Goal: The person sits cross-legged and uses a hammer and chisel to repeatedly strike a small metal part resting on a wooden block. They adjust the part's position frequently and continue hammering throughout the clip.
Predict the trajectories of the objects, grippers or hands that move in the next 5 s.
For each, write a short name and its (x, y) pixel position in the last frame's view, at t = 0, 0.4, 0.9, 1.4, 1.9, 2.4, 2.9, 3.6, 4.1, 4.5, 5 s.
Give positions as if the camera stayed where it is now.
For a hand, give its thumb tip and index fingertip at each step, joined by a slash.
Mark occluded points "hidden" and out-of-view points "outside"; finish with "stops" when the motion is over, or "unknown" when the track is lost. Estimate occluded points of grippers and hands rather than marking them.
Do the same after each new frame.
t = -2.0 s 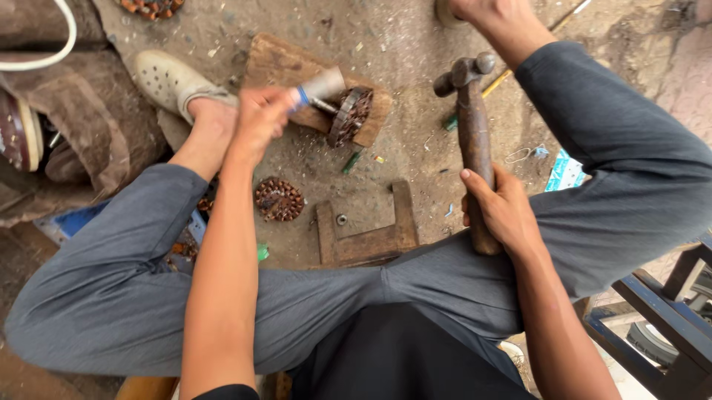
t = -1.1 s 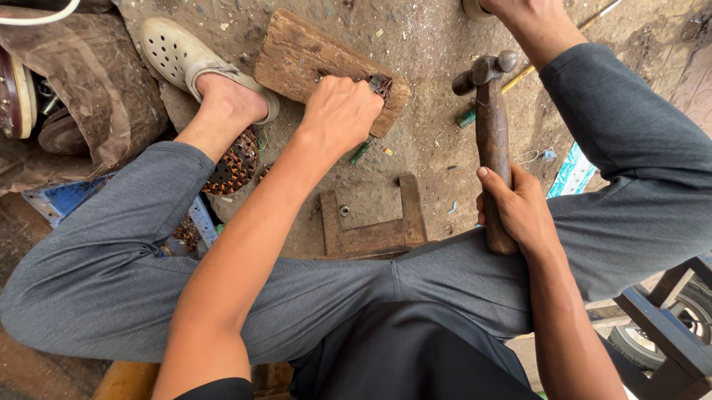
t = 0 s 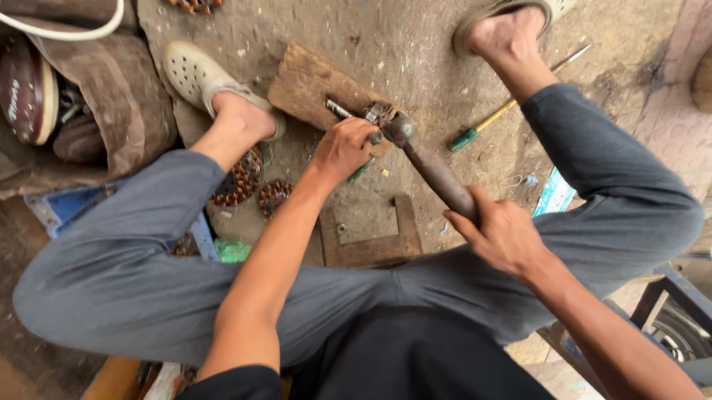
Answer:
ball-peen hammer with wooden handle: (432, 169) (434, 167) (485, 190) (447, 79) (403, 109) stops
blue-handled flat chisel: (375, 137) (379, 131) (384, 124) (354, 101) (409, 166) (403, 127) (379, 106) (392, 140) (420, 152) (406, 135) (402, 140)
motor stator with steel shaft and copper windings: (375, 118) (378, 113) (375, 118) (373, 124) (373, 124) (370, 124) (372, 125) stops
left hand: (369, 134)/(375, 126) (376, 128)/(380, 129) (374, 130)/(377, 124) (362, 115)/(356, 113) (376, 165)/(382, 169) (366, 150)/(350, 122) (360, 155)/(356, 128) (354, 158)/(359, 135) (360, 161)/(358, 139) (371, 143)/(367, 138) (377, 143)/(368, 136)
right hand: (452, 219)/(467, 199) (458, 220)/(470, 194) (474, 233)/(475, 217) (442, 122)/(466, 113) (406, 172)/(400, 154) (407, 137)/(399, 127) (377, 92)/(376, 105) (393, 137)/(391, 135) (427, 159)/(422, 149) (415, 148)/(410, 135) (411, 152)/(406, 143)

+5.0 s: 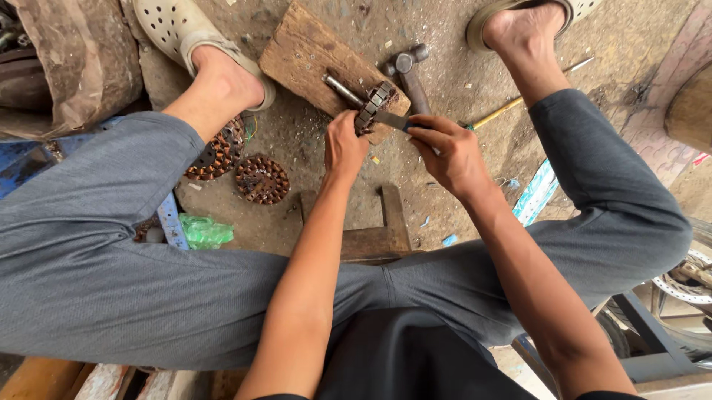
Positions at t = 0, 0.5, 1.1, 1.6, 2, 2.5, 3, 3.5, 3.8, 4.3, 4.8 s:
ball-peen hammer with wooden handle: (415, 92) (415, 92) (415, 92) (416, 97) (431, 90) (449, 168) (465, 146) (440, 150) (440, 151) (443, 94) (443, 101)
blue-handled flat chisel: (406, 126) (393, 120) (384, 101) (385, 124) (373, 134) (385, 123) (387, 121) (386, 113) (381, 113) (373, 103) (328, 83)
left hand: (372, 124)/(363, 115) (357, 125)/(354, 113) (394, 117)/(382, 102) (381, 126)/(371, 91) (375, 125)/(374, 99) (376, 127)/(384, 86) (381, 108)/(375, 83) (382, 108)/(377, 78) (381, 108)/(373, 82) (382, 100)/(373, 106) (326, 59)/(331, 58)
right hand: (414, 140)/(410, 129) (409, 129)/(392, 124) (400, 108)/(391, 92) (399, 95)/(430, 76) (431, 100)/(433, 114) (454, 202)/(467, 187) (464, 189)/(477, 157) (459, 186)/(478, 168) (452, 181)/(472, 166) (439, 90)/(445, 114) (437, 95)/(440, 116)

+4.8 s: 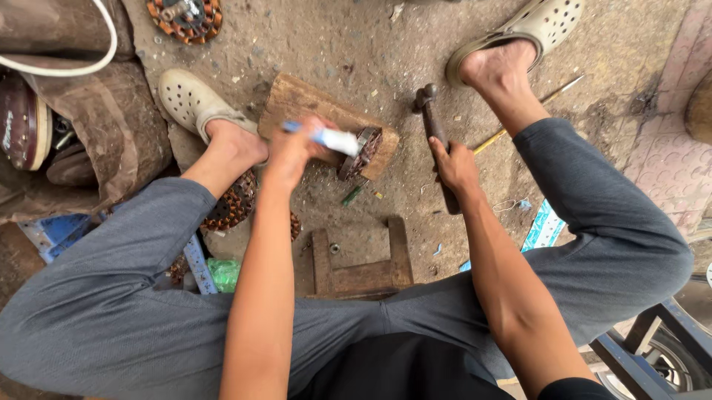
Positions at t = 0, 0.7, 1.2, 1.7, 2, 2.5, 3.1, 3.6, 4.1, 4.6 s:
ball-peen hammer with wooden handle: (435, 136) (417, 140) stops
blue-handled flat chisel: (320, 136) (403, 195) (443, 178) (420, 180) (395, 155) (381, 168) (387, 157) (386, 172) (375, 170) (393, 167)
left hand: (315, 115)/(321, 113) (416, 211)/(411, 213) (361, 170)/(340, 139) (358, 161)/(348, 139) (360, 164)/(346, 140) (364, 163)/(351, 142) (364, 163)/(353, 142) (364, 172)/(353, 154) (364, 171)/(352, 151) (366, 161)/(352, 139)
right hand: (427, 131)/(436, 148) (420, 175)/(399, 198) (439, 192)/(438, 195) (423, 185)/(421, 178) (399, 158)/(394, 147) (395, 162)/(384, 157) (394, 144)/(391, 149) (395, 171)/(389, 164) (385, 170)/(381, 171) (401, 162)/(394, 158)

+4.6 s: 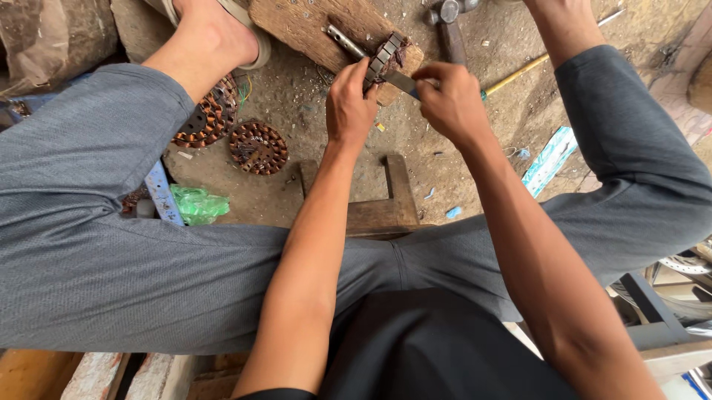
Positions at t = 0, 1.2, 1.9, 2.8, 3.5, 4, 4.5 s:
blue-handled flat chisel: (415, 89) (432, 104) (427, 106) (413, 101) (416, 97) (466, 122) (470, 121)
motor stator with steel shaft and copper windings: (383, 61) (374, 69) (372, 68) (372, 72) (373, 78) (370, 62) (370, 71)
left hand: (379, 80)/(368, 48) (382, 79)/(349, 63) (369, 93)/(343, 73) (357, 110)/(349, 72) (359, 108)/(355, 76) (360, 81)/(354, 62) (345, 66)/(349, 49)
right hand: (427, 84)/(416, 79) (441, 105)/(434, 93) (436, 105)/(428, 95) (421, 106)/(418, 89) (425, 101)/(420, 91) (474, 126)/(468, 111) (477, 123)/(472, 108)

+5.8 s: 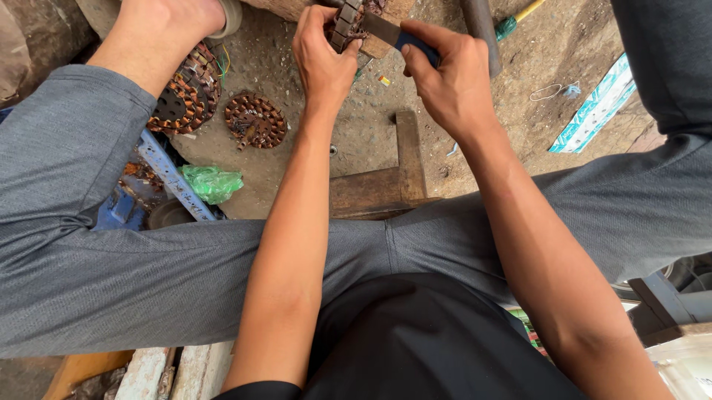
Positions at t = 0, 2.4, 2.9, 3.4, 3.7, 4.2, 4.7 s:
ball-peen hammer with wooden handle: (477, 17) (477, 17) outside (507, 17) (550, 27) (464, 43) (528, 65)
blue-handled flat chisel: (400, 40) outside (364, 42) (370, 28) (382, 7) (390, 10) outside
motor stator with steel shaft and copper windings: (349, 20) hidden (371, 1) outside outside outside outside
left hand: (360, 37)/(339, 18) (383, 12)/(371, 19) (367, 43)/(368, 7) (363, 29)/outside (370, 14)/outside (380, 21)/outside outside
right hand: (406, 45)/(405, 21) (348, 10)/outside outside (477, 98)/(476, 49) (502, 121)/(513, 93) (476, 118)/(500, 66) (517, 153)/(538, 115)

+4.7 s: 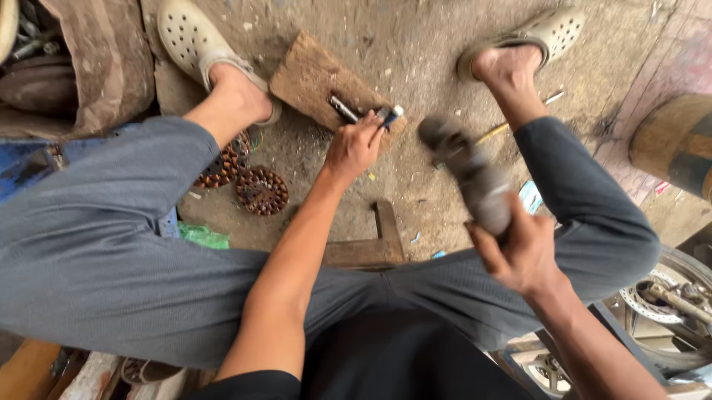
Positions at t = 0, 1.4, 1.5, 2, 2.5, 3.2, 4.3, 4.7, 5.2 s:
ball-peen hammer with wooden handle: (476, 178) (442, 167) (445, 161) (458, 172) (468, 167) (462, 168) (416, 184) (426, 175) (420, 195)
blue-handled flat chisel: (390, 118) (347, 122) (350, 120) (340, 116) (349, 123) (355, 140) (367, 138) (370, 140) (372, 136)
motor stator with steel shaft and copper windings: (376, 120) (363, 136) (362, 135) (366, 134) (373, 132) (368, 130) (374, 119) stops
left hand: (380, 128)/(378, 120) (368, 130)/(372, 115) (363, 132)/(368, 121) (354, 126)/(359, 118) (367, 129)/(371, 125) (365, 141)/(363, 130) (370, 139)/(388, 110) (365, 134)/(384, 110) (374, 138)/(375, 106)
right hand: (475, 226)/(485, 205) (446, 209)/(455, 186) (450, 205)/(458, 180) (452, 209)/(459, 197) (460, 198)/(466, 190) (455, 199)/(463, 187) (430, 221)/(444, 188) (441, 206)/(458, 178) (429, 219)/(442, 186)

